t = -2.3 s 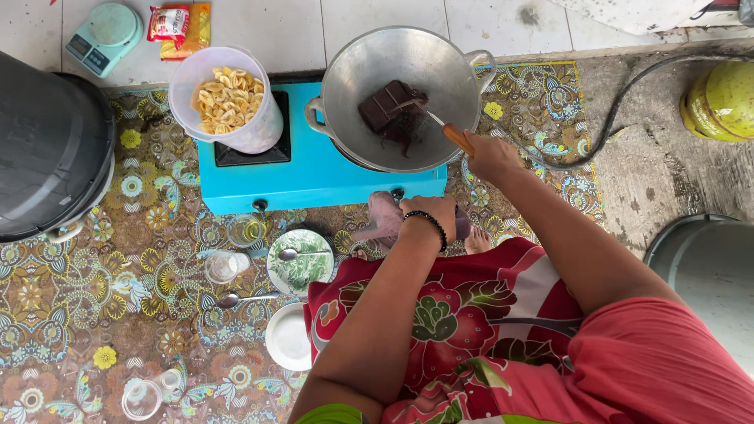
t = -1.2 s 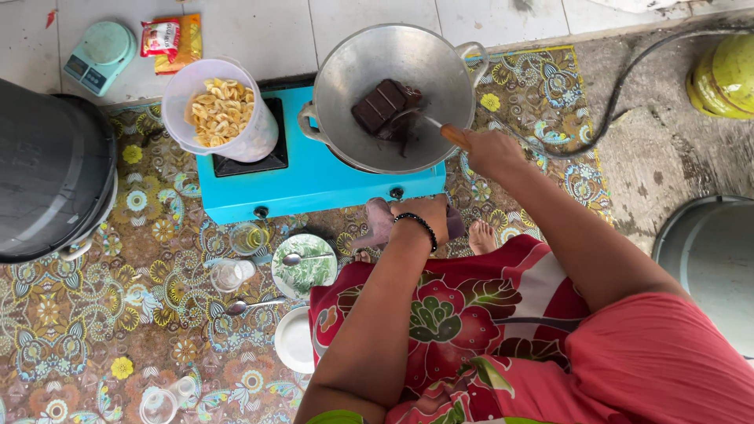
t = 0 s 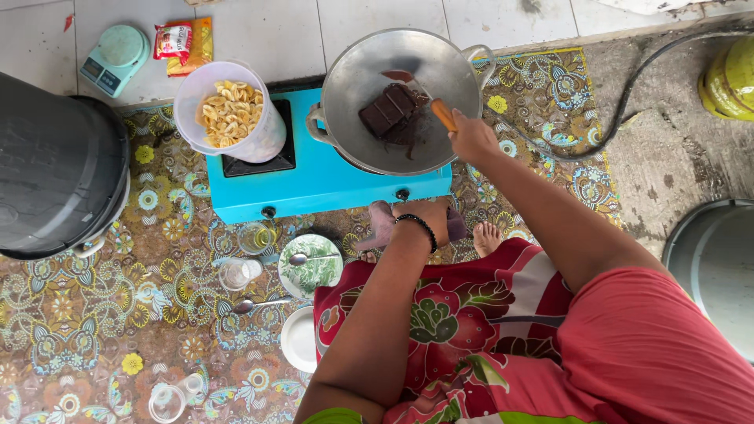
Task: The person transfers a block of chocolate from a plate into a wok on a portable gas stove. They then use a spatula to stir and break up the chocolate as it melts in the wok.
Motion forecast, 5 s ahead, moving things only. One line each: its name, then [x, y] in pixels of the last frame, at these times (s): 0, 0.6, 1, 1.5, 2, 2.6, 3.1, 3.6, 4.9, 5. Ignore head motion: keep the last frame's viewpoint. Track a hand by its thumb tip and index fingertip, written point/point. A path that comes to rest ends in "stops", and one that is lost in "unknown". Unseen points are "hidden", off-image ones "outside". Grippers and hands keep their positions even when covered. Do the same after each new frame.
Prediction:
metal spatula with wooden handle: [431, 100] [424, 115] [433, 122] [425, 126] [432, 124] [434, 128] [434, 120] [426, 124] [423, 122] [430, 119]
pink cloth: [382, 224] [384, 221] [381, 220] [381, 220] [361, 184] [307, 136] [324, 131] [311, 114] stops
left hand: [438, 223]/[442, 199] [440, 225]/[442, 200] [437, 220]/[441, 199] [445, 229]/[439, 200] [357, 170]/[339, 159] [312, 128]/[285, 136] [328, 136]/[304, 127] [319, 127]/[295, 114] [319, 131]/[298, 122] [319, 131]/[297, 122]
right hand: [449, 133]/[453, 111] [449, 143]/[443, 119] [461, 146]/[454, 127] [454, 150]/[446, 130] [467, 149]/[455, 127] [469, 159]/[459, 135] [475, 149]/[463, 126] [463, 157]/[450, 134] [459, 152]/[447, 127] [469, 149]/[457, 124]

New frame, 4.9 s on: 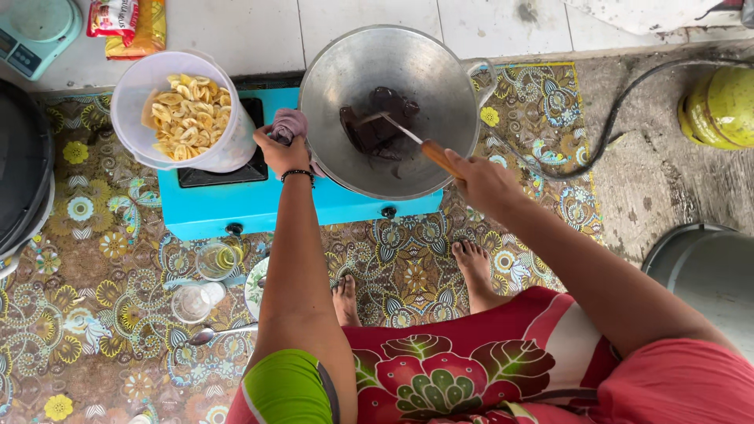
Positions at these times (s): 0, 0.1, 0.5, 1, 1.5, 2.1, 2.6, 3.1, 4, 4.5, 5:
metal spatula with wooden handle: [421, 141] [429, 139] [424, 141] [424, 110] [424, 140] [428, 134] [414, 138] [426, 141] [410, 144] [431, 142] [430, 151]
pink cloth: [290, 126] [289, 125] [291, 125] [291, 126] [290, 126] [291, 128] [290, 128] [290, 128] [291, 128] [290, 137] [299, 174]
left hand: [296, 139]/[271, 128] [295, 139]/[270, 129] [298, 140]/[274, 127] [298, 138]/[275, 126] [297, 140]/[272, 128] [299, 138]/[275, 130] [297, 139]/[274, 130] [299, 140]/[275, 131] [295, 142]/[275, 132] [295, 145]/[272, 144] [299, 168]/[282, 176]
right hand: [460, 179]/[446, 148] [472, 177]/[460, 148] [465, 177]/[451, 148] [450, 141]/[451, 120] [465, 176]/[448, 148] [470, 169]/[459, 139] [459, 172]/[441, 142] [470, 174]/[455, 146] [454, 176]/[432, 150] [473, 173]/[457, 145] [474, 182]/[460, 152]

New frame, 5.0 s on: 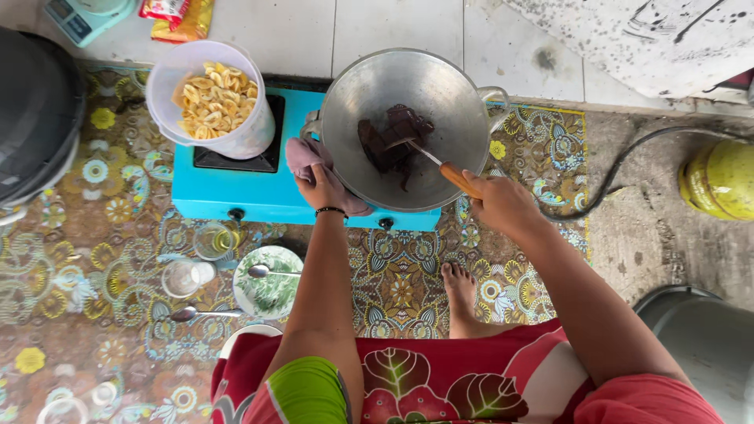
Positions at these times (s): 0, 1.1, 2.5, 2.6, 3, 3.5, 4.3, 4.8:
metal spatula with wooden handle: [439, 164] [454, 141] [435, 151] [435, 153] [436, 151] [439, 145] [437, 150] [477, 132]
pink cloth: [313, 167] [320, 143] stops
left hand: [314, 162]/[296, 166] [328, 149]/[297, 146] [327, 154]/[308, 147] stops
right hand: [476, 200]/[467, 170] [486, 175]/[487, 153] [474, 186]/[462, 159] [472, 190]/[460, 162] [472, 189]/[461, 161] [476, 181]/[469, 156] [471, 185]/[465, 159] [502, 163]/[501, 151]

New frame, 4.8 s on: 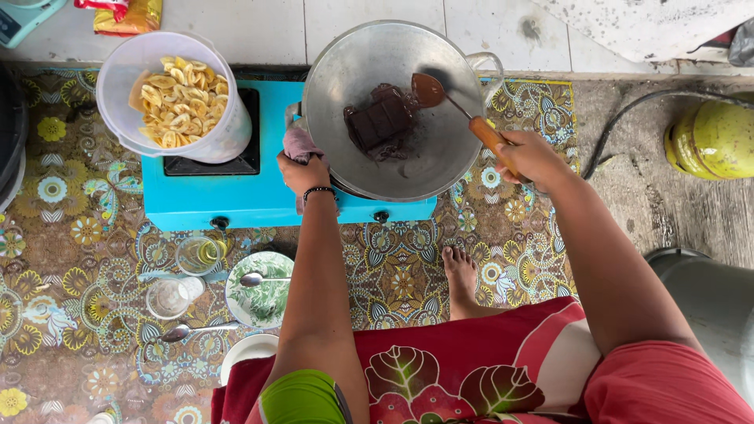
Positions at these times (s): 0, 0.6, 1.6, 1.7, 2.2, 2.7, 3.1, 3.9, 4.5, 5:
metal spatula with wooden handle: [471, 120] [418, 148] [427, 143] [422, 143] [436, 134] [440, 133] [458, 88] [412, 118] [437, 139] [420, 154]
pink cloth: [300, 145] [302, 146] [304, 145] [304, 144] [303, 146] [303, 147] [299, 140] [295, 139] [300, 166] [302, 147]
left hand: [311, 158]/[290, 152] [312, 156]/[289, 150] [313, 156]/[290, 150] [314, 156]/[290, 151] [314, 156]/[289, 151] [312, 157]/[290, 152] [307, 154]/[288, 143] [305, 150]/[282, 144] [301, 149]/[282, 138] [293, 137]/[273, 129]
right hand: [501, 152]/[498, 138] [453, 188]/[444, 164] [459, 174]/[456, 153] [453, 176]/[450, 155] [476, 165]/[472, 142] [478, 163]/[471, 140] [496, 97]/[492, 88] [450, 146]/[436, 121] [465, 176]/[458, 152] [452, 192]/[445, 163]

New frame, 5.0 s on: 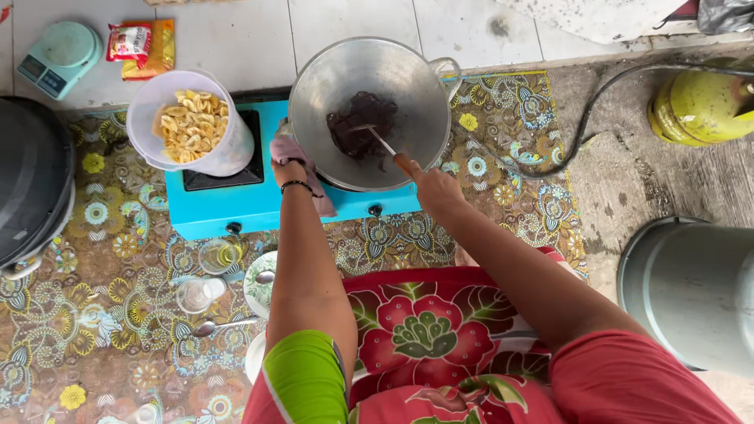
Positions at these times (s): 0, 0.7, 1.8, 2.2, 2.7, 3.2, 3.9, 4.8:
pink cloth: [299, 163] [309, 164] [317, 175] stops
left hand: [291, 155]/[273, 150] [300, 163]/[290, 163] [302, 170]/[294, 170] stops

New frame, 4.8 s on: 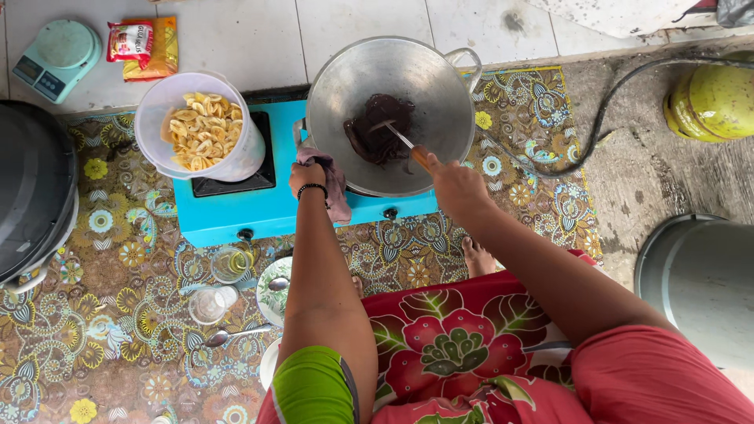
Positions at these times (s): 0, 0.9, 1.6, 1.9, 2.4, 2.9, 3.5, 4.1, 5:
metal spatula with wooden handle: [411, 146] [417, 157] [409, 154] [412, 134] [410, 142] [434, 91] [399, 107] [417, 129] [417, 148]
right hand: [446, 183]/[432, 157] [455, 188]/[440, 164] [437, 181]/[434, 158] [437, 164]/[436, 143] [434, 171]/[433, 151] [460, 108]/[462, 98] [424, 133]/[420, 117] [452, 155]/[443, 132] [451, 182]/[440, 156]

